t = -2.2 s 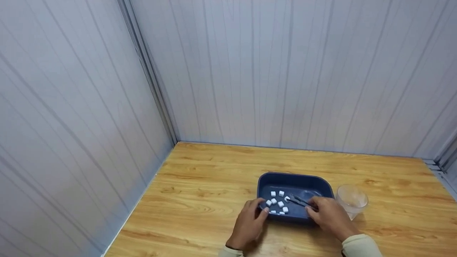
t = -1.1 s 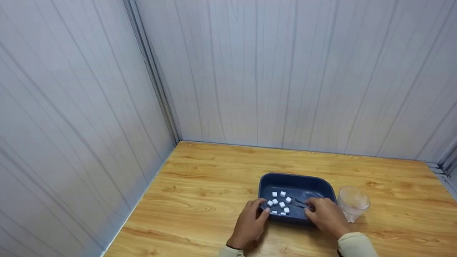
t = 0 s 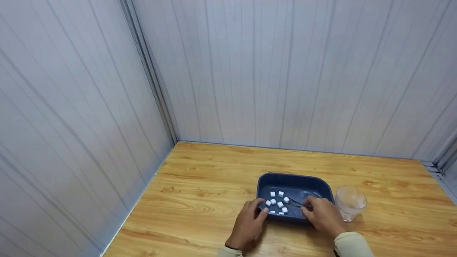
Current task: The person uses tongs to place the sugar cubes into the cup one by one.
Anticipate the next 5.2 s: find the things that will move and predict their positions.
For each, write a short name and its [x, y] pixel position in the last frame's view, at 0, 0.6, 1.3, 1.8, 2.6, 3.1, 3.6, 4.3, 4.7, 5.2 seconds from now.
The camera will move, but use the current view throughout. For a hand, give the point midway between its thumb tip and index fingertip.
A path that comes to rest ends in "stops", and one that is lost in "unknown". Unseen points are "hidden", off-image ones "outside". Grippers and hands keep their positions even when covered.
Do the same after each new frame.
metal tongs: [298, 203] [297, 204] [296, 203] [297, 202] [301, 202] [307, 201] [313, 199] [326, 197] [340, 198] [353, 198]
white sugar cube: [286, 200] [286, 200] [286, 200] [288, 199] [291, 196] [296, 194] [302, 193] [315, 189] [326, 188] [339, 187]
right hand: [299, 206] [299, 205] [300, 205] [302, 205] [306, 204] [312, 204] [319, 203] [333, 203] [346, 203] [360, 205]

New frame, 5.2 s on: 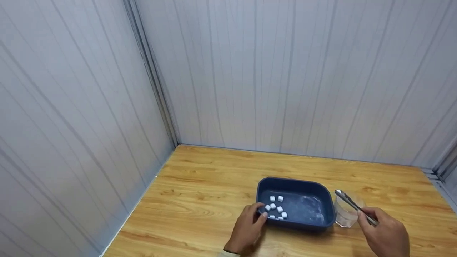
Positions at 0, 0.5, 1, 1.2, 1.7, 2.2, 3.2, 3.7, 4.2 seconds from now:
metal tongs: [352, 204] [364, 207] [364, 210] [361, 210] [360, 210] [359, 210] [357, 210] [355, 206] [336, 207]
white sugar cube: [338, 193] [350, 195] [350, 198] [348, 200] [347, 200] [347, 200] hidden hidden hidden
right hand: [359, 211] [371, 216] [371, 219] [370, 219] [369, 218] [367, 218] [365, 218] [361, 213] [342, 213]

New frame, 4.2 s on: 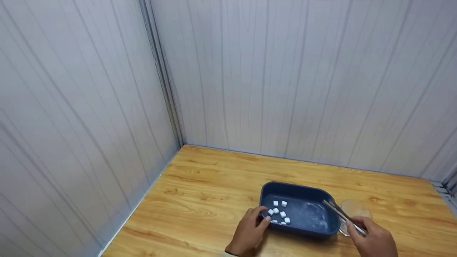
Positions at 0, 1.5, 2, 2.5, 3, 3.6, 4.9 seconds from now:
metal tongs: [341, 215] [315, 215] [308, 213] [304, 213] [298, 214] [290, 214] [283, 214]
right hand: [347, 221] [320, 220] [313, 218] [309, 217] [303, 218] [294, 217] [285, 216]

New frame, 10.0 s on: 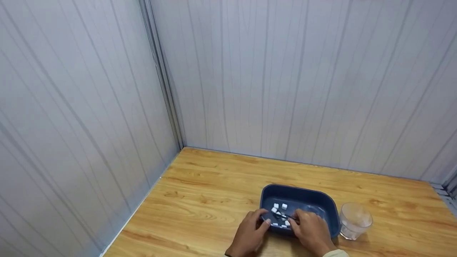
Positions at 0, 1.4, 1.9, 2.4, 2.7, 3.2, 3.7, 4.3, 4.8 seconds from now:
metal tongs: [286, 216] [291, 212] [296, 213] [298, 214] [299, 214] [303, 213] [305, 212] [310, 212] [315, 213]
white sugar cube: [279, 213] [283, 208] [288, 209] [290, 210] [291, 209] [295, 208] [298, 207] [303, 207] [307, 207]
right hand: [289, 218] [294, 215] [299, 216] [302, 217] [303, 217] [306, 216] [310, 216] [315, 216] [319, 217]

